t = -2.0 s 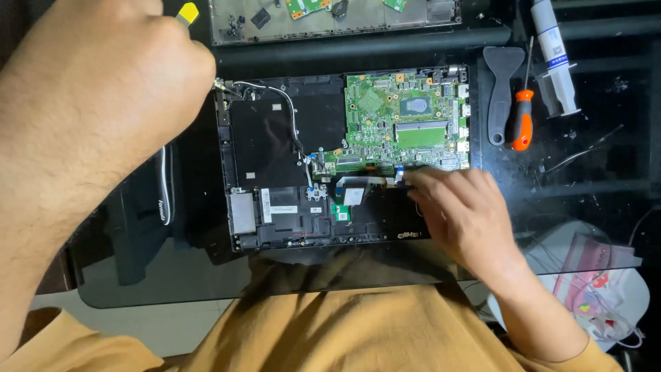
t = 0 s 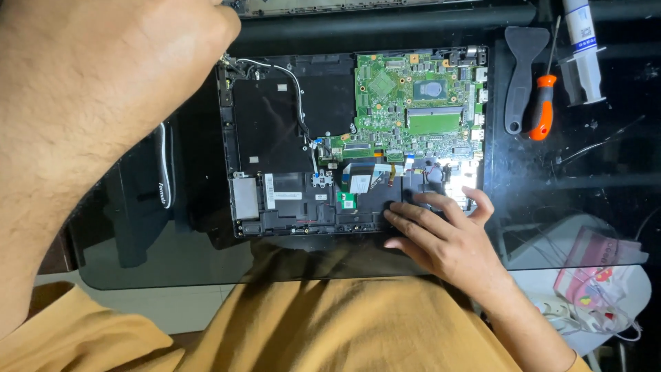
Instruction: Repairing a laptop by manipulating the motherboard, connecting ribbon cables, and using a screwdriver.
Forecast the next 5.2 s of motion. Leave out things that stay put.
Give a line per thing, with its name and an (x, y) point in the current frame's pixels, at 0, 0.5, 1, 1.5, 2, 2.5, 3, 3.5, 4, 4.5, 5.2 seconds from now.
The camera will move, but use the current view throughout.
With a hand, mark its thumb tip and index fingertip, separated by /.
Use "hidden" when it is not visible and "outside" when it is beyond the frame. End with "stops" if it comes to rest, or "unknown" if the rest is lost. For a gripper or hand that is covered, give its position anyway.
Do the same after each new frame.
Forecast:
thin screwdriver with magnet on its shaft: hidden (211, 53) (212, 56) (212, 61) (213, 68) (186, 42) (316, 200) (326, 209) (284, 154) (209, 139) (304, 197)
open black laptop chassis with green motherboard: (354, 143) (354, 143) (354, 143) (354, 143) (354, 143) (336, 171) (328, 178) (328, 178) (339, 172) (342, 148) (342, 134)
right hand: (385, 237)/(388, 213) (404, 221)/(396, 217) (408, 224)/(405, 224) (412, 222)/(401, 223) (422, 222)/(416, 223) (403, 208)/(402, 215) (382, 202)/(385, 206) (374, 195)/(372, 197) (346, 283)/(360, 239) (399, 236)/(387, 229) (409, 222)/(395, 209)

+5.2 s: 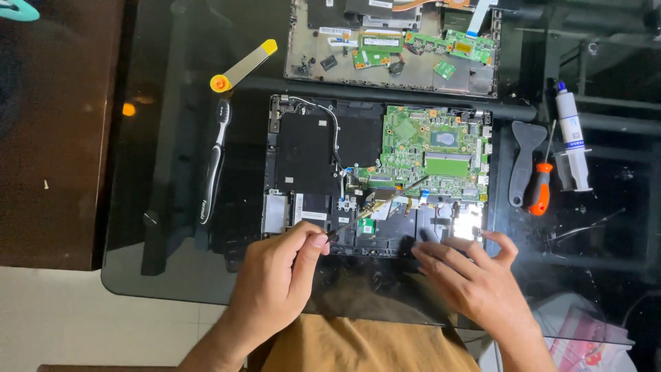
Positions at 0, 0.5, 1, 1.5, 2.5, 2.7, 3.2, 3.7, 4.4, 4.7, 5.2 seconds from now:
thin screwdriver with magnet on its shaft: (349, 223) (388, 240) (387, 243) (386, 242) (377, 250) (374, 249) (395, 247) (453, 126) (489, 110) stops
left hand: (317, 239)/(325, 248) (354, 255)/(345, 265) (365, 255)/(343, 268) (364, 253)/(347, 262) (339, 257)/(335, 258) (339, 258)/(335, 255) (361, 253)/(355, 244) (426, 119)/(427, 120) (467, 80)/(468, 94) (466, 78)/(467, 94) (515, 92)/(496, 100)
right hand: (427, 263)/(417, 248) (426, 253)/(427, 246) (428, 236)/(415, 232) (424, 235)/(417, 234) (460, 233)/(486, 226) (459, 235)/(490, 230) (466, 247)/(507, 233) (467, 186)/(510, 141) (463, 179)/(495, 130) stops

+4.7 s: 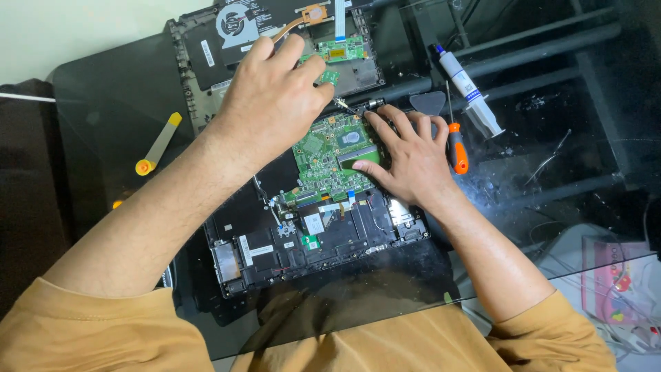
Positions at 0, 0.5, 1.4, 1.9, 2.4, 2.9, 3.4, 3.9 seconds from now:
thin screwdriver with magnet on its shaft: (337, 101) (345, 102) (359, 103) (359, 104) (358, 105) (357, 107) (356, 98) (341, 86)
left hand: (305, 85)/(313, 97) (346, 81)/(332, 94) (368, 43)/(359, 59) (369, 83)/(358, 55) (369, 58)/(348, 61) (356, 59)/(330, 64) (364, 49)/(340, 65) (319, 44)/(303, 62)
right hand: (353, 165)/(368, 111) (353, 166)/(365, 112) (349, 166)/(361, 115) (348, 168)/(363, 114) (354, 161)/(372, 109) (398, 136)/(396, 115) (395, 138)/(395, 120) (390, 139)/(391, 121)

